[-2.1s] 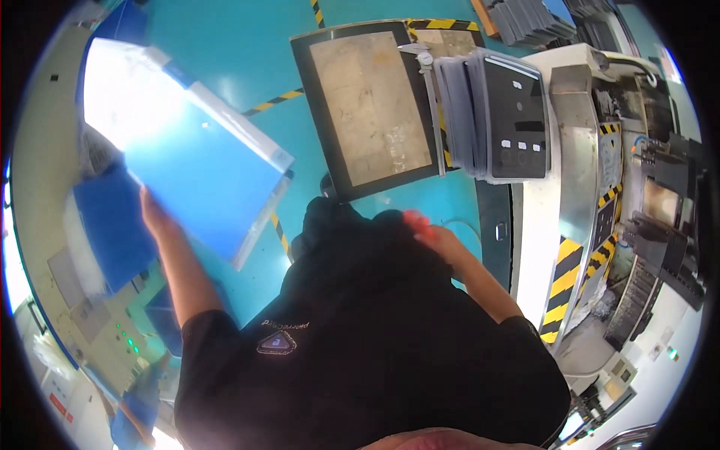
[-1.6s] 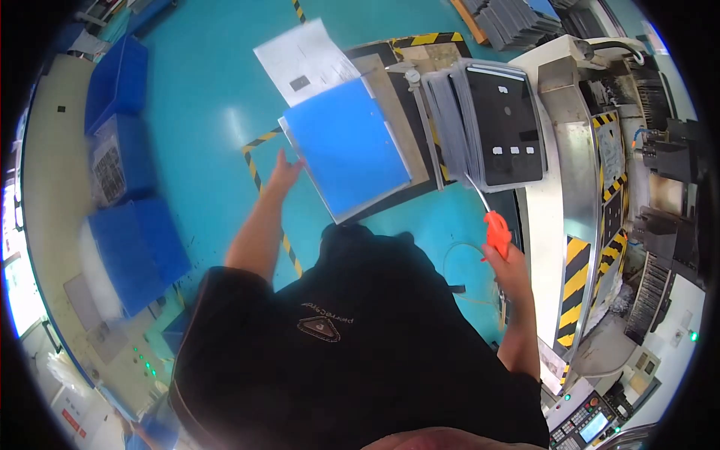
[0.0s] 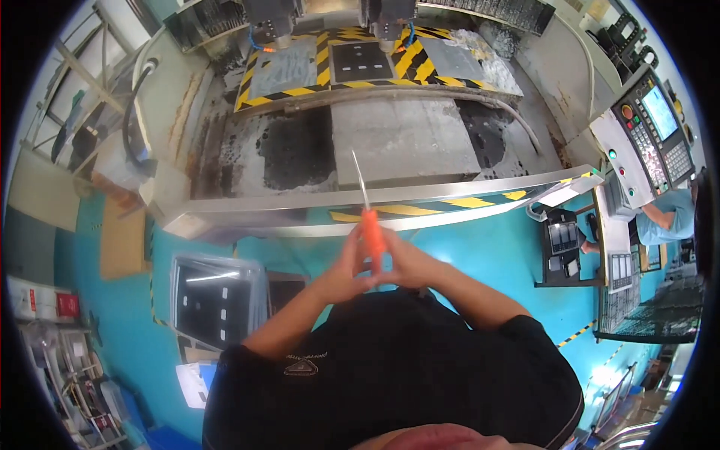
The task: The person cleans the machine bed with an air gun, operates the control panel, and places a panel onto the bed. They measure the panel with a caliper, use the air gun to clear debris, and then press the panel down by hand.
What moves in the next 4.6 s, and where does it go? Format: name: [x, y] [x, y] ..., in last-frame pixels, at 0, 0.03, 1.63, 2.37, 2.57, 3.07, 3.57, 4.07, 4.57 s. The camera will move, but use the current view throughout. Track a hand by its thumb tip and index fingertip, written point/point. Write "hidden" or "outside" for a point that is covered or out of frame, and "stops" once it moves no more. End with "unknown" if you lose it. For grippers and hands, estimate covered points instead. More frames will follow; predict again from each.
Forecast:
orange air gun: [372, 236] [385, 232] [565, 147] stops
left hand: [375, 275]/[367, 243] [376, 274]/[372, 238] [277, 177]/[268, 185] stops
right hand: [383, 263]/[379, 219] [378, 265]/[374, 220] [564, 146]/[554, 150] unknown

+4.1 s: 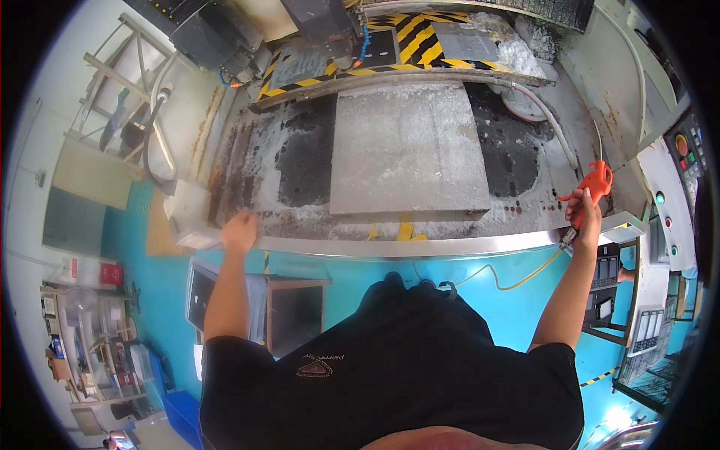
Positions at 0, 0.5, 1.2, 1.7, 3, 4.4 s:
orange air gun: [594, 187] [593, 186] [550, 200] [379, 332] [534, 194] [352, 122]
left hand: [253, 215]/[251, 215] [253, 215]/[252, 214] [266, 219]/[264, 218] [235, 291]/[235, 285] [228, 304]/[215, 298] unknown
right hand: [588, 188]/[576, 191] [588, 188]/[575, 191] [548, 205]/[538, 200] [381, 349]/[394, 330] [527, 195]/[520, 200] [343, 132]/[371, 134]

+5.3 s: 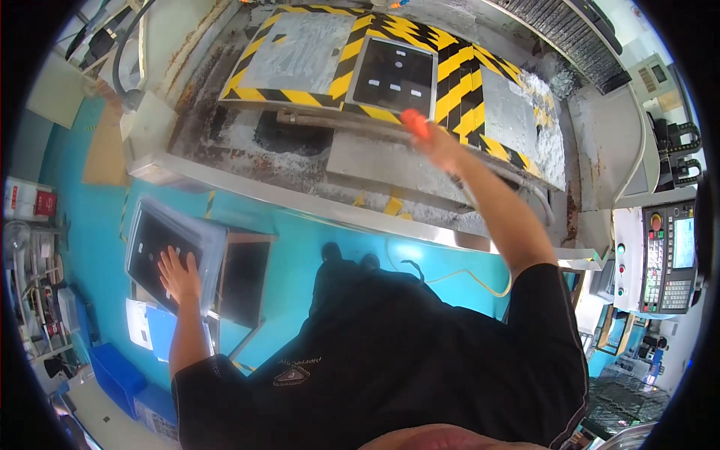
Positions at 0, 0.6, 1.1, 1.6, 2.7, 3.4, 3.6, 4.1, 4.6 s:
orange air gun: [417, 126] [395, 79] [443, 131] [490, 139] [559, 227] [559, 227] [559, 227] hidden hidden
right hand: [418, 134]/[427, 126] [401, 85]/[413, 87] [447, 148]/[457, 137] [491, 155]/[500, 147] [524, 203]/[530, 193] [526, 201]/[525, 205] [440, 158]/[443, 143] [370, 124]/[384, 123] [374, 137]/[375, 119]

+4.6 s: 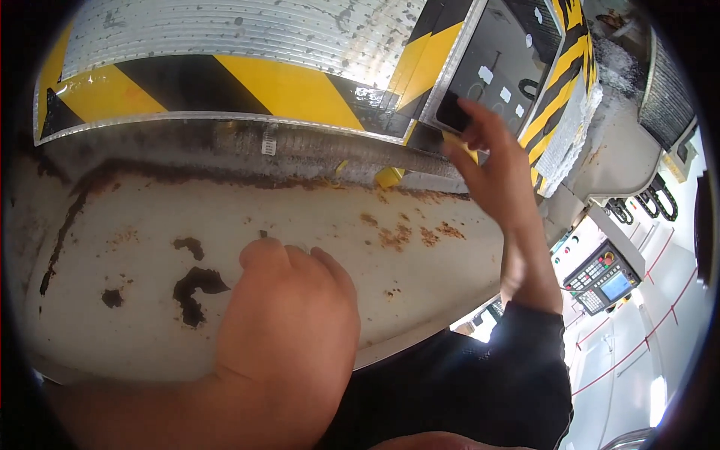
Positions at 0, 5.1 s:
left hand: [307, 312]/[309, 266] [503, 151]/[514, 118]
right hand: [448, 148]/[466, 107] [556, 247]/[552, 237]

